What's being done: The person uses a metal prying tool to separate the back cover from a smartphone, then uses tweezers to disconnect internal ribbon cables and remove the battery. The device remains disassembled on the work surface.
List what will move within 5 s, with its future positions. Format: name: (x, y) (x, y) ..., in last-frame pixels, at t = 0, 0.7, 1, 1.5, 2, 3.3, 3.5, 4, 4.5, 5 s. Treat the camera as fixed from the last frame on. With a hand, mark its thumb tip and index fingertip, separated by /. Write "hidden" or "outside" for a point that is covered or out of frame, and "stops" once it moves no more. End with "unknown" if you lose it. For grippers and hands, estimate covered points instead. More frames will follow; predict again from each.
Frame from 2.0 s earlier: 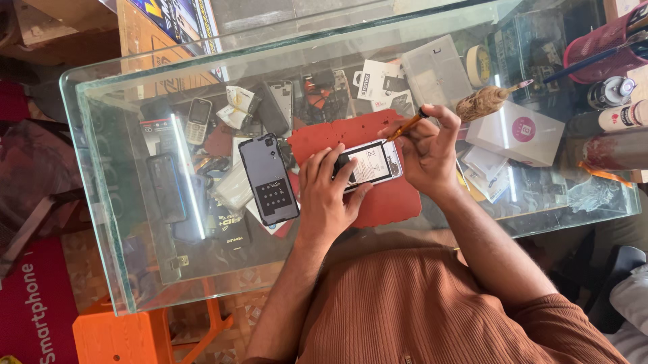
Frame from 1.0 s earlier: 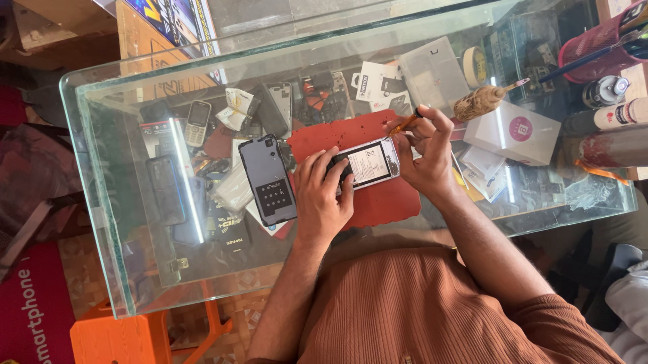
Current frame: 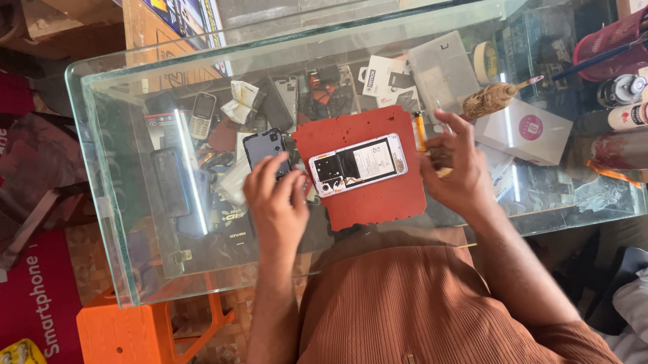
lavender smartphone: (358, 165) (358, 165) (361, 165) (362, 172) (344, 156) (344, 162) (345, 162) (344, 163) stops
orange screwdriver: (421, 133) (440, 156) stops
metal prying tool: hidden (453, 142) (458, 147) (467, 154) (463, 183) (458, 200) (435, 204) (435, 210) (419, 259) (371, 195)
left hand: (300, 176)/(297, 172) (311, 181)/(299, 157) (370, 190)/(349, 139) (372, 190)/(357, 158) (306, 146)/(348, 121) (358, 157)/(299, 131) (358, 156)/(300, 132) (360, 154)/(298, 131) (357, 154)/(299, 137) (373, 160)/(300, 127)
right hand: (422, 159)/(443, 116) (455, 160)/(466, 158) (459, 165)/(469, 165) (469, 168)/(455, 176) (430, 189)/(432, 184) (398, 190)/(407, 186) (395, 189)/(404, 187) (395, 187)/(403, 187) (392, 211)/(389, 207) (385, 199)/(394, 198)

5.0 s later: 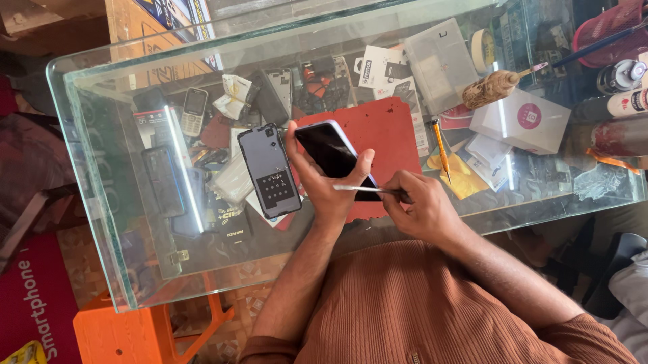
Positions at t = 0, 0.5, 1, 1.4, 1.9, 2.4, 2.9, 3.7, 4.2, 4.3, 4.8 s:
lavender smartphone: (337, 160) (347, 161) (289, 174) (202, 232) (211, 232) (325, 159) (322, 157) (318, 158) stops
metal prying tool: (369, 189) (369, 188) (362, 169) (263, 175) (280, 159) (431, 161) (446, 186) (420, 218) (411, 185) (406, 204) (399, 170)
small SIM card tray: hidden hidden (366, 186) (279, 183) (263, 174) stops
left hand: (369, 154)/(295, 122) (382, 156)/(312, 113) (317, 156)/(248, 134) (199, 218)/(143, 217) (205, 219)/(152, 214) (326, 149)/(267, 133) (320, 147)/(274, 135) (321, 145)/(277, 139) stops
right hand: (383, 193)/(392, 191) (384, 199)/(385, 189) (375, 186)/(378, 183) (286, 182)/(290, 172) (302, 173)/(299, 168) (402, 165)/(409, 154) (388, 179)/(399, 174) (372, 178)/(385, 188) (369, 171)/(380, 173) (365, 174)/(378, 182) (360, 163)/(374, 166)

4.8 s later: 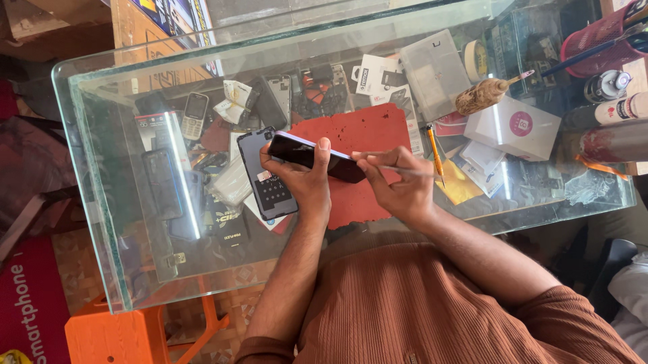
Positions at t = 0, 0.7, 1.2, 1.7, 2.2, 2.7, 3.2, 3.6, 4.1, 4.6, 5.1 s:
lavender smartphone: (317, 158) (321, 159) (332, 169) (357, 177) (361, 177) (370, 171) (368, 165) (368, 162) (384, 179) (391, 180) (388, 173)
metal prying tool: (400, 170) (417, 162) (486, 226) (488, 192) (509, 195) (515, 211) (485, 236) (461, 230) (534, 222) (491, 235) (452, 263)
left hand: (323, 143)/(279, 140) (327, 148)/(275, 140) (363, 168)/(310, 141) (392, 180)/(346, 164) (394, 179)/(349, 163) (400, 171)/(358, 157) (398, 169)/(355, 153) (400, 174)/(355, 151) (403, 184)/(372, 159) (396, 192)/(380, 157) (388, 189)/(375, 159)
right hand: (361, 163)/(375, 166) (362, 162)/(372, 161) (402, 191)/(416, 189) (415, 183)/(430, 177) (420, 182)/(435, 177) (423, 176)/(437, 179) (423, 171)/(427, 180) (407, 160)/(423, 173) (423, 187)/(442, 187) (402, 188)/(424, 192) (395, 185)/(403, 194)

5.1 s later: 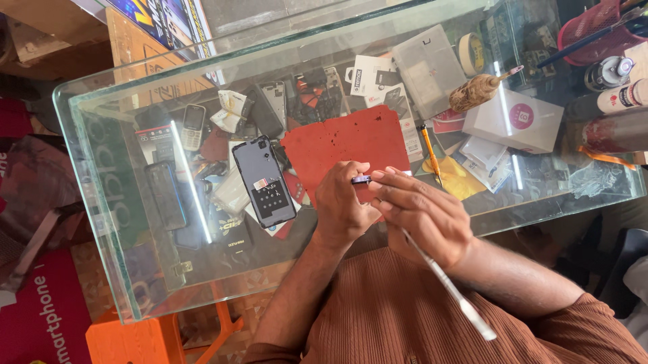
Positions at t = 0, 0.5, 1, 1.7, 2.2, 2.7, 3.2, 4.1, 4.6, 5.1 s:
lavender smartphone: (379, 179) (380, 174) (381, 183) (342, 159) (332, 158) (327, 152) stops
metal prying tool: (439, 273) (417, 273) (458, 194) (452, 172) (452, 164) (437, 177) (416, 221) (411, 215) (398, 221) (439, 147)
left hand: (380, 194)/(363, 166) (377, 187)/(362, 164) (395, 192)/(370, 159) (317, 170)/(298, 161) (333, 156)/(285, 141) (327, 145)/(279, 136) stops
right hand: (379, 195)/(387, 204) (377, 194)/(394, 210) (390, 183)/(403, 180) (415, 159)/(428, 160) (403, 165)/(411, 162) (395, 163)/(406, 165) (383, 166)/(394, 179) (382, 161)/(386, 172) (379, 161)/(383, 172) (381, 152)/(391, 149)

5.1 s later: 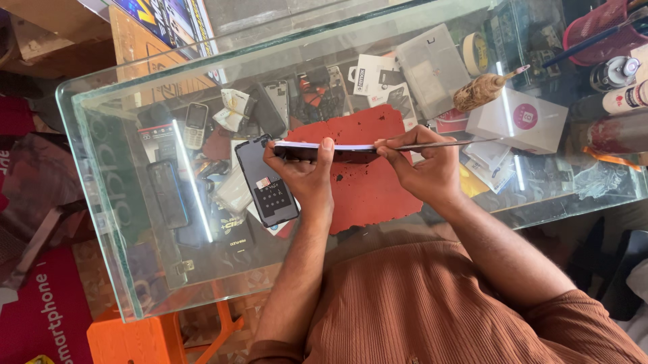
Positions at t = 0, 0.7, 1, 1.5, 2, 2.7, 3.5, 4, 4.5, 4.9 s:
metal prying tool: (441, 145) (437, 174) (433, 210) (418, 200) (406, 178) (421, 210) (410, 203) (390, 233) (413, 213) (404, 230)
left hand: (328, 144)/(281, 136) (348, 159)/(297, 134) (348, 159)/(305, 142) (355, 160)/(309, 142) (359, 162)/(308, 140) (360, 169)/(312, 140) (367, 173)/(321, 150) (362, 170)/(315, 144) (370, 175)/(324, 150) (369, 175)/(312, 149)
right hand: (383, 149)/(393, 146) (385, 170)/(393, 164) (382, 186)/(388, 184) (375, 181)/(383, 179) (374, 171)/(378, 167) (373, 191)/(385, 190) (361, 182)/(373, 182) (353, 186)/(359, 187) (357, 182)/(372, 183) (353, 181)/(368, 190)

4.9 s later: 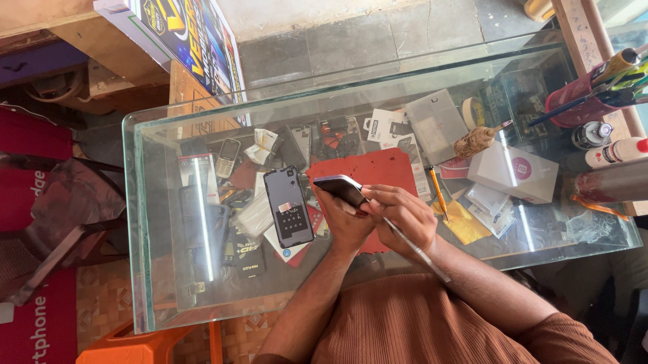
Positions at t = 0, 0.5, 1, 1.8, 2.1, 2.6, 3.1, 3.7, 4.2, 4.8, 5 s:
lavender smartphone: (342, 191) (338, 191) (335, 190) (334, 191) (331, 189) (327, 189) (329, 189) (346, 194) (348, 197) (335, 195) (335, 195)
metal prying tool: (410, 244) (402, 227) (398, 247) (406, 236) (391, 244) (385, 243) (391, 224) (420, 200) (425, 209) (423, 226) (418, 247)
left hand: (379, 202)/(329, 176) (378, 203)/(336, 177) (370, 200)/(322, 178) (369, 200)/(321, 181) (360, 196)/(323, 179) (355, 196)/(322, 180) (361, 194)/(328, 181) (371, 205)/(319, 178) stops
right hand: (366, 198)/(379, 206) (369, 202)/(378, 206) (360, 201)/(369, 206) (361, 197)/(373, 204) (354, 198)/(364, 207) (348, 197)/(360, 204) (353, 195)/(363, 199) (365, 193)/(371, 191) (379, 201)/(394, 199) (368, 204)/(389, 205) (365, 203)/(383, 209)

